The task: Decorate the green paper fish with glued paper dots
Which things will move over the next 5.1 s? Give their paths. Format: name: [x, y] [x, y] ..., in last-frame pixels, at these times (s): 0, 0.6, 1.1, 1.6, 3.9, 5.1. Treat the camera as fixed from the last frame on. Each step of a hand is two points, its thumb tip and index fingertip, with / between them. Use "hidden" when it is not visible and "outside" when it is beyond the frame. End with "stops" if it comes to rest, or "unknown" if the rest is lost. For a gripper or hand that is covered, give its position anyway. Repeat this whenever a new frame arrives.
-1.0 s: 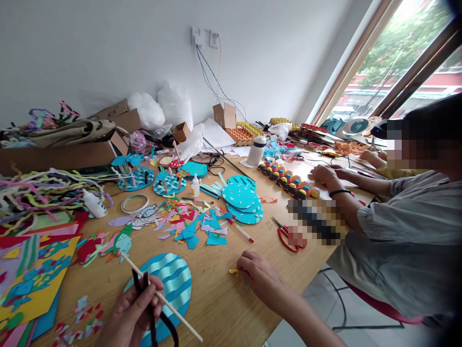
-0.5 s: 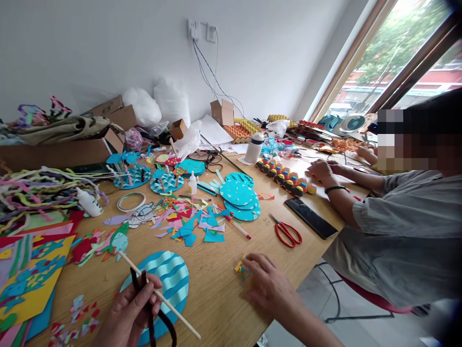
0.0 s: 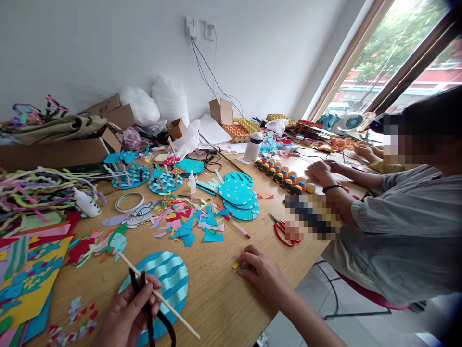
wooden stick: [158, 294] [159, 294] [158, 295] [159, 295] [149, 287] [157, 297]
brown pipe cleaner: [147, 307] [148, 307] [146, 307] [147, 307] [140, 299] [144, 312]
brown pipe cleaner: [158, 312] [159, 313] [157, 312] [158, 312] [150, 305] [155, 316]
right hand: [240, 271]/[238, 268] [251, 266]/[247, 270] [244, 279]/[235, 268] [242, 267]/[239, 276] [171, 195]/[171, 197] [238, 288]/[230, 267]

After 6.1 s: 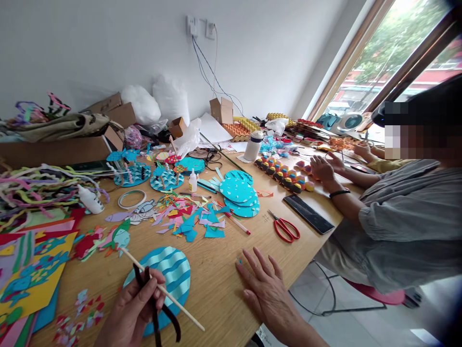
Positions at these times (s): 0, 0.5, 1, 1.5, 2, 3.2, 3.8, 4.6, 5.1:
brown pipe cleaner: [162, 306] [163, 304] [163, 306] [163, 304] [163, 303] [161, 302] [162, 302] [143, 299] hidden
right hand: [243, 294]/[235, 266] [244, 282]/[237, 258] [242, 285]/[238, 261] [240, 266]/[235, 264] [239, 261]/[238, 267] [239, 264]/[235, 264] [238, 260]/[236, 266] [190, 204]/[192, 210] [166, 198]/[168, 194]

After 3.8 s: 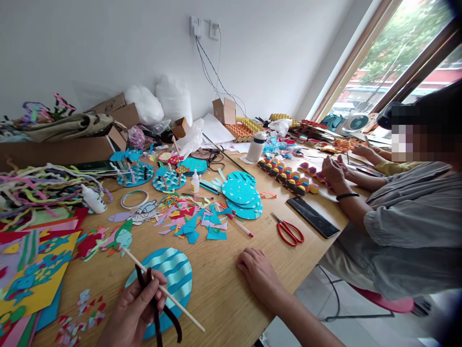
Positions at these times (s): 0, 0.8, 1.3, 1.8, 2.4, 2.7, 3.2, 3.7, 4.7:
wooden stick: [164, 289] [157, 285] hidden hidden [182, 259] [218, 248] [235, 245] [259, 225] [210, 250]
brown pipe cleaner: [154, 304] [148, 297] hidden hidden [166, 298] [213, 290] [247, 258] [261, 238] [186, 253]
brown pipe cleaner: [164, 307] [145, 303] hidden hidden [164, 310] [216, 290] [230, 277] [225, 223] [225, 223]
right hand: [240, 263]/[238, 269] [192, 205]/[194, 211] [168, 198]/[170, 194] [168, 195]/[169, 193] [202, 279]/[197, 291] [216, 275]/[223, 279] [235, 258]/[241, 270] [256, 237]/[259, 247] [206, 266]/[210, 279]

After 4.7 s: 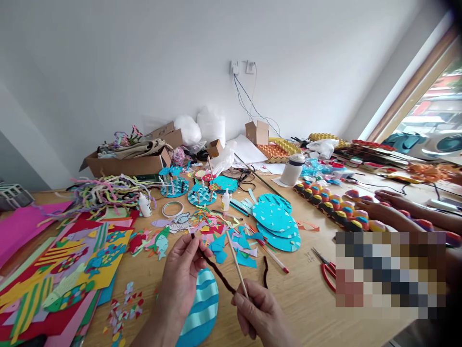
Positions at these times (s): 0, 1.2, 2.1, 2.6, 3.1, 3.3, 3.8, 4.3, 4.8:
wooden stick: [240, 275] [195, 218] [212, 226] [211, 232] [210, 234] [210, 234] [209, 234] [209, 223] [222, 233]
brown pipe cleaner: [218, 271] [169, 243] [175, 244] [166, 250] [164, 252] [163, 254] [162, 256] [152, 259] [188, 213]
left hand: [202, 239]/[199, 242] [170, 215]/[176, 213] [180, 220]/[187, 222] [180, 222]/[185, 226] [183, 222]/[183, 230] [181, 223]/[182, 230] [180, 225]/[181, 231] [174, 226]/[177, 228] [176, 240]/[183, 244]
right hand: [237, 291]/[238, 307] [200, 220]/[197, 227] [188, 222]/[182, 234] [183, 229]/[180, 227] [188, 232]/[179, 232] [189, 232]/[178, 232] [189, 230]/[179, 229] [168, 242]/[169, 247] [184, 230]/[188, 237]

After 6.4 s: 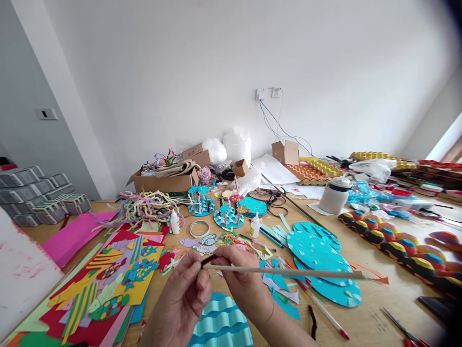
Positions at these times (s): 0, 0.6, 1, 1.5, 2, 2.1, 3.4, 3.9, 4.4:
wooden stick: [274, 271] [231, 263] [219, 255] [214, 266] [248, 277] [232, 261] [243, 293] [247, 274] [249, 311]
brown pipe cleaner: [209, 259] [207, 277] [211, 285] [214, 279] [212, 278] [210, 275] [221, 294] [214, 273] [222, 307]
left hand: [200, 265]/[200, 261] [200, 261]/[198, 267] [196, 268]/[200, 269] [202, 277]/[204, 291] [199, 267]/[197, 272] [199, 262]/[196, 268] [205, 290]/[203, 301] [202, 269]/[196, 274] [200, 297]/[198, 311]
right hand: [215, 257]/[209, 262] [202, 273]/[207, 292] [205, 278]/[209, 292] [236, 279]/[228, 286] [215, 283]/[221, 296] [213, 288]/[216, 303] [239, 287]/[244, 300] [226, 288]/[228, 308] [244, 299]/[248, 318]

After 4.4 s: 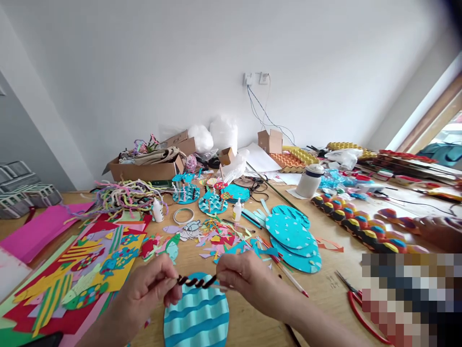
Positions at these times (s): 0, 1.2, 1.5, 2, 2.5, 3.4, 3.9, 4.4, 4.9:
wooden stick: [222, 283] [216, 257] [217, 260] [217, 269] [216, 272] [215, 282] [238, 301] [304, 308] [331, 311]
brown pipe cleaner: [197, 282] [199, 257] [198, 259] [196, 260] [193, 259] [184, 256] [195, 262] [174, 260] [198, 275]
left hand: [176, 276]/[174, 288] [190, 254]/[184, 262] [187, 256]/[183, 264] [184, 251]/[180, 258] [183, 248]/[182, 239] [201, 264]/[197, 263] [217, 276]/[215, 276] [196, 268]/[190, 271] [217, 287]/[212, 290]
right hand: [219, 274]/[222, 289] [219, 261]/[216, 264] [220, 258]/[219, 269] [213, 271]/[216, 274] [217, 272]/[211, 275] [219, 288]/[222, 293] [237, 307]/[240, 313] [295, 305]/[297, 315] [337, 315]/[336, 324]

